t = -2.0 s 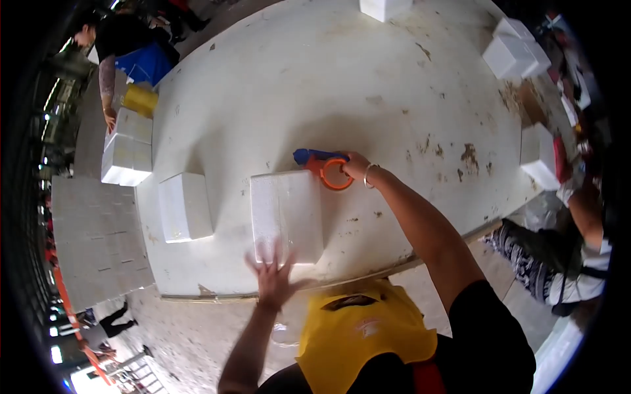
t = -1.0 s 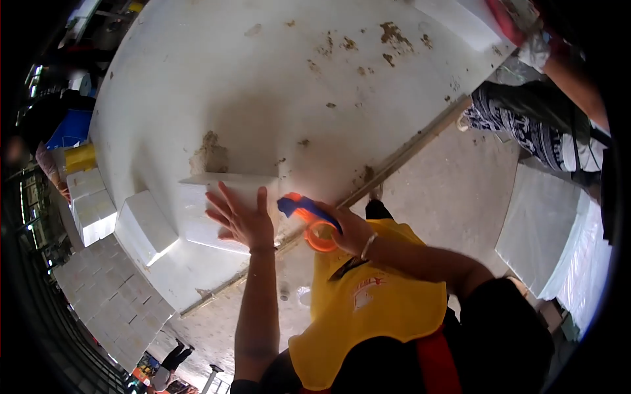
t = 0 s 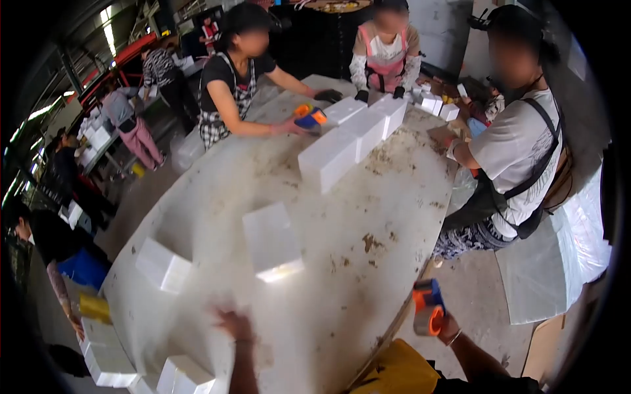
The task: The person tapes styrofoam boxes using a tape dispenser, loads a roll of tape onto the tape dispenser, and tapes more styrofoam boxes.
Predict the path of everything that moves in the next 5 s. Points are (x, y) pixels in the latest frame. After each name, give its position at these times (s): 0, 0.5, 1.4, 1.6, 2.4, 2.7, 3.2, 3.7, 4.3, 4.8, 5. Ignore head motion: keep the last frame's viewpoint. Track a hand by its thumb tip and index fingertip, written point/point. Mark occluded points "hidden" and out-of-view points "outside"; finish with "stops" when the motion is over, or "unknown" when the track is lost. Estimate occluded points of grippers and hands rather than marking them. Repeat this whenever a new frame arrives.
orange and blue tape dispenser: (428, 305) (423, 247) (371, 269) (332, 324) (280, 382) (237, 389) (225, 369) (257, 363) (260, 363) (322, 310) (338, 338)
white styrofoam box: (272, 241) (209, 243) stops
white styrofoam box: (327, 161) (327, 161) (288, 352) (285, 390) (284, 389) (284, 389) (284, 389) (284, 388) (280, 387) (280, 383) (287, 381)
used-up tape roll with cardboard core: (428, 321) (427, 259) (384, 278) (350, 332) (302, 382) (249, 386) (220, 362) (255, 355) (268, 355) (333, 304) (352, 338)
left hand: (249, 312)/(225, 296) (240, 245)/(216, 230) (281, 373)/(276, 363) outside outside outside outside outside outside outside/(249, 392) outside/(250, 391)
right hand: (433, 316)/(429, 306) (431, 247)/(421, 245) (385, 271)/(370, 267) (353, 327)/(332, 318) (297, 363)/(266, 374) (242, 368)/(220, 377) (213, 356)/(218, 367) (249, 351)/(248, 361) (260, 349)/(250, 360) (329, 302)/(310, 310) (354, 332)/(333, 328)

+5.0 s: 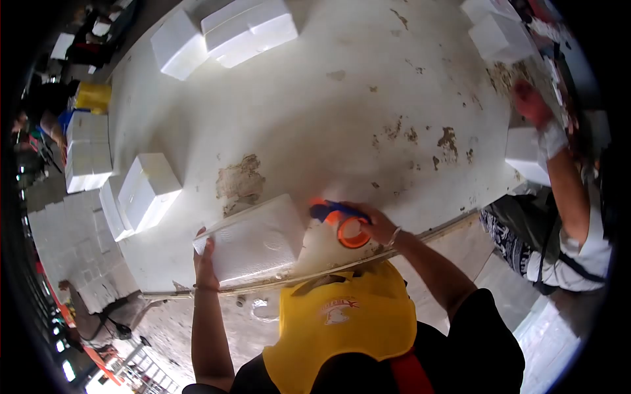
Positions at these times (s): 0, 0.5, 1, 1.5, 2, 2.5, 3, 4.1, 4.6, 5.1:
orange and blue tape dispenser: (340, 220) (269, 187) (277, 191) (384, 234) (412, 251) (404, 223) (360, 263) (366, 220) stops
white styrofoam box: (251, 241) (244, 247) (240, 242) (242, 234) (240, 223) (240, 223) (240, 223) (240, 223) (259, 232) (254, 228)
used-up tape roll with cardboard core: (353, 231) (289, 196) (297, 202) (399, 247) (416, 278) (409, 271) (320, 307) hidden hidden hidden
strip of tape with brown paper residue: hidden hidden hidden hidden (338, 217) (332, 197) (332, 197) (332, 197) (219, 169) (178, 345)
left hand: (209, 240)/(207, 229) (222, 275)/(188, 269) (253, 240)/(244, 216) (258, 242)/(251, 218) (270, 250)/(244, 229) (405, 289)/(396, 248) (343, 301)/(337, 277) (290, 223)/(276, 195) (194, 142)/(199, 141) (185, 352)/(189, 353)
right hand: (361, 226)/(342, 205) (292, 183)/(271, 174) (307, 193)/(284, 177) (401, 238)/(385, 224) (423, 284)/(421, 255) (430, 266)/(427, 239) (379, 306)/(382, 286) (375, 249)/(373, 235) (226, 268)/(220, 235) (223, 265)/(215, 234)

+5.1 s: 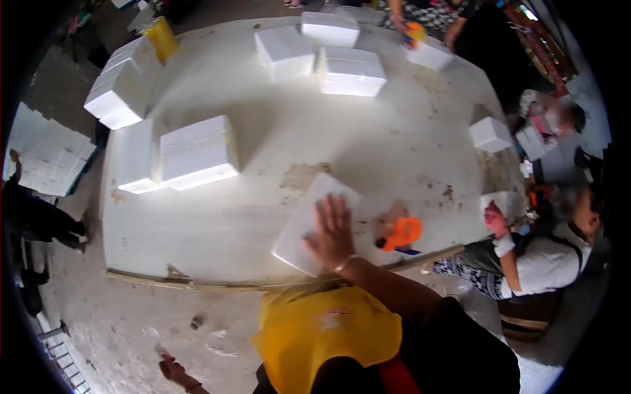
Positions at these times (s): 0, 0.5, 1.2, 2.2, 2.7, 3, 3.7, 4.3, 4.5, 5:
orange and blue tape dispenser: (399, 235) (399, 235) (398, 234) (233, 125) (203, 127) (198, 127) (204, 135) (189, 109) (197, 125) (200, 131)
yellowish roll of packing tape: hidden hidden hidden hidden (154, 19) (154, 19) (154, 19) (156, 23) (158, 21) (176, 20)
stack of yellow tape rolls in plastic wrap: (161, 39) (161, 39) (161, 39) (161, 39) (161, 39) (161, 39) (161, 39) (166, 40) (168, 38) (184, 39)
left hand: (164, 356)/(168, 358) outside (251, 390)/(253, 392) (97, 124)/(100, 125) (152, 23)/(148, 20) (153, 19)/(151, 22) (142, 11)/(139, 10) (163, 33)/(162, 21) (165, 25)/(161, 21) (188, 30)/(185, 22)
right hand: (305, 240)/(320, 204) (304, 239)/(323, 205) (397, 258)/(399, 245) (215, 147)/(216, 132) (194, 136)/(196, 125) (187, 134)/(197, 124) (197, 142)/(199, 132) (177, 118)/(188, 102) (185, 136)/(191, 123) (194, 140)/(194, 128)

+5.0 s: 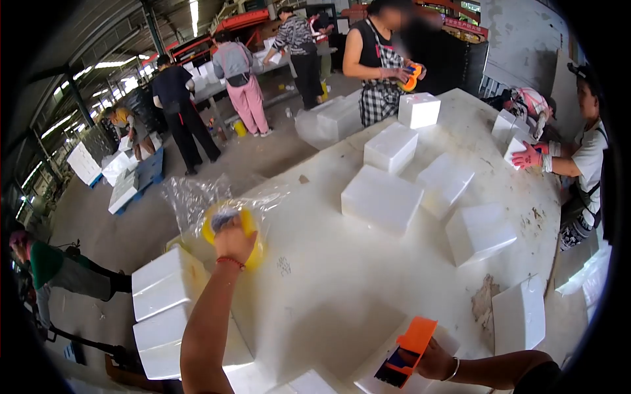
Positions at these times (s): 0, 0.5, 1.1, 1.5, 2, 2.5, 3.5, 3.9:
orange and blue tape dispenser: (407, 352) (412, 348) (367, 263) (403, 265) outside hidden hidden hidden
yellowish roll of packing tape: (227, 223) (273, 259) (302, 298) outside hidden hidden hidden hidden
stack of yellow tape rolls in plastic wrap: (240, 241) (298, 273) (307, 294) (319, 300) stops
left hand: (255, 233)/(239, 222) (314, 255)/(281, 250) (345, 288)/(320, 296) outside unknown
right hand: (409, 364)/(401, 355) (409, 361)/(405, 347) (345, 279)/(349, 271) (390, 283)/(392, 268) unknown

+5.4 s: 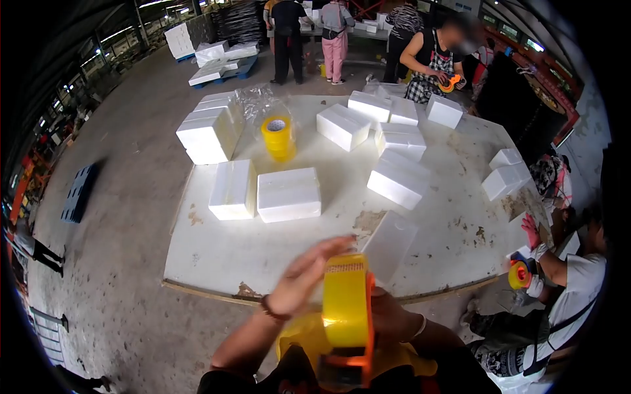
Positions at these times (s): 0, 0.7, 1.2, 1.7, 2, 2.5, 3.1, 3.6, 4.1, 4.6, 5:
orange and blue tape dispenser: (359, 340) (363, 317) (399, 272) (371, 248) (379, 248) (393, 247) (397, 254) (398, 256) (399, 253) (391, 260) (362, 304)
yellowish roll of packing tape: (346, 300) (354, 296) (384, 251) hidden hidden hidden hidden hidden hidden (366, 256) (373, 271)
left hand: (320, 260)/(347, 241) (323, 316)/(318, 298) (311, 294)/(314, 289) (328, 291)/(342, 271) (327, 290)/(346, 270) (339, 296)/(360, 269) (342, 299)/(361, 278) (338, 301)/(355, 280) (330, 310)/(331, 289) (296, 263)/(306, 279) (241, 300)/(247, 291)
right hand: (351, 328)/(342, 316) (362, 308)/(351, 305) (367, 298)/(371, 272) (352, 273)/(355, 251) (358, 273)/(361, 243) (370, 272)/(372, 248) (367, 278)/(370, 258) (370, 281)/(374, 260) (366, 278)/(379, 257) (357, 296)/(368, 266) (347, 321)/(348, 297)

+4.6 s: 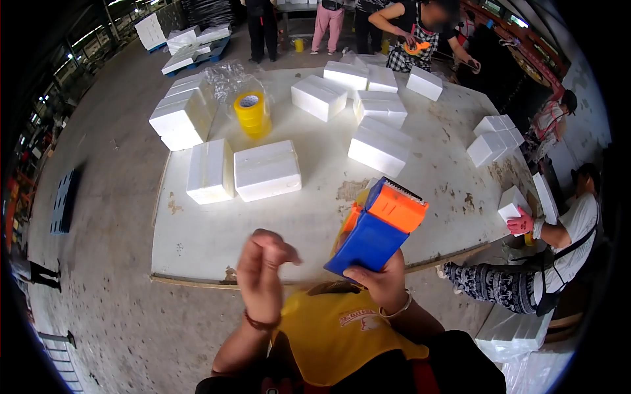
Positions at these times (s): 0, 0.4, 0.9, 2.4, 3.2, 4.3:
orange and blue tape dispenser: (378, 230) (350, 280) (336, 311) (349, 311) (358, 287) (479, 273)
yellowish roll of packing tape: (349, 227) (358, 242) (341, 267) (340, 283) (362, 274) (486, 244)
left hand: (271, 240)/(283, 257) (222, 286)/(226, 276) (273, 274)/(276, 273) (305, 302)/(303, 268) (322, 280)/(336, 267) (490, 242)/(492, 233)
right hand: (344, 271)/(352, 238) (336, 300)/(334, 274) (344, 295)/(333, 281) (346, 308)/(338, 305) (352, 314)/(344, 303) (480, 271)/(473, 268)

